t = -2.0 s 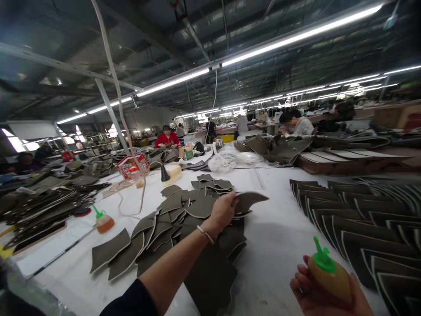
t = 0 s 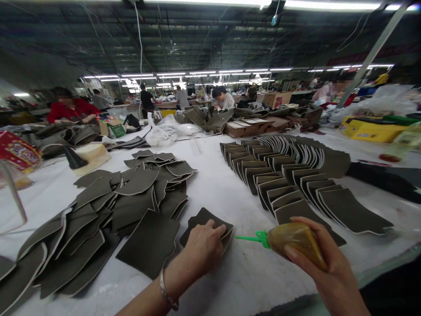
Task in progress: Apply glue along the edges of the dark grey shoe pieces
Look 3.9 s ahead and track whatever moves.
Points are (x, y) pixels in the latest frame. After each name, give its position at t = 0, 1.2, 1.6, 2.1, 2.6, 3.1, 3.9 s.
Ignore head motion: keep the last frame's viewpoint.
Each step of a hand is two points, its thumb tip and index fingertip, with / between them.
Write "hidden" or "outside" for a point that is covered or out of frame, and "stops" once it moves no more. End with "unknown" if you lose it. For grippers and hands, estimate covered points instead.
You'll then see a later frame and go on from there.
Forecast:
glue bottle with green nozzle: (292, 243) (273, 240) (276, 252) (277, 253) (276, 249) (269, 267) (276, 260)
right hand: (288, 243)/(295, 223) (265, 242)/(275, 223) (269, 255)/(276, 235) (272, 251)/(277, 232) (271, 249)/(277, 232) (266, 259)/(268, 242) (268, 265)/(273, 243)

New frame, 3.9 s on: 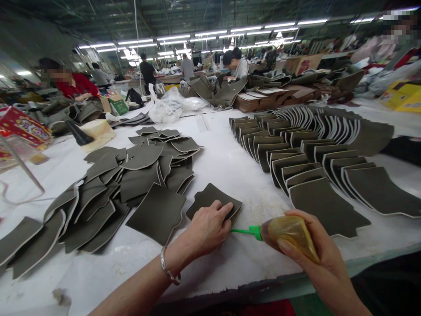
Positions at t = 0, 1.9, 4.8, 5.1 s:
glue bottle with green nozzle: (287, 236) (308, 222) hidden hidden
dark grey shoe piece: (213, 207) (213, 210) (209, 129) (209, 129)
dark grey shoe piece: (186, 144) (186, 144) (184, 139) (214, 176)
left hand: (227, 220)/(233, 208) (225, 216)/(234, 204) (200, 138)/(200, 140) (207, 188)/(216, 190)
right hand: (279, 240)/(285, 219) (311, 220)/(311, 205) unknown

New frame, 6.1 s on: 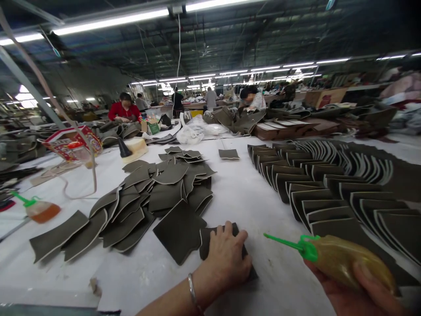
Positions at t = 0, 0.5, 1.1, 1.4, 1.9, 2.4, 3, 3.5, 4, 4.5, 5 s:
glue bottle with green nozzle: (347, 263) (340, 273) (332, 270) (331, 271) (305, 263) (290, 256) (292, 252) (292, 263) (293, 265) (290, 280) (292, 288)
dark grey shoe piece: (226, 253) (216, 246) (216, 246) (215, 245) (215, 247) stops
left hand: (250, 257)/(247, 242) (231, 275)/(233, 254) (232, 271)/(234, 256) (235, 273)/(235, 256) (229, 248)/(236, 250) (230, 251)/(237, 252) (231, 252)/(238, 251) (233, 253)/(242, 246) stops
right hand: (349, 260)/(337, 244) (338, 271)/(331, 250) (327, 266)/(325, 247) (326, 264)/(324, 248) (295, 260)/(305, 242) (279, 255)/(288, 236) (283, 252)/(293, 235) (284, 253)/(289, 240) (284, 266)/(289, 249) (284, 277)/(285, 257) (287, 282)/(288, 258)

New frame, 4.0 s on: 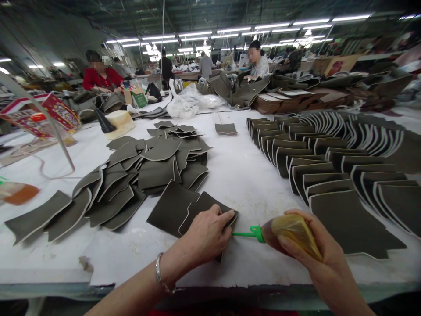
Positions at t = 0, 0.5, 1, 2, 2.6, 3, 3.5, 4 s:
glue bottle with green nozzle: (289, 236) (286, 251) (288, 258) (291, 234) (291, 236) (294, 238) (293, 236) (292, 233)
right hand: (281, 238)/(286, 222) (281, 249)/(281, 229) (284, 253)/(284, 230) (284, 233)/(291, 218) (285, 235)/(293, 217) (287, 237)/(300, 218) (285, 234)/(298, 218) (284, 237)/(294, 220)

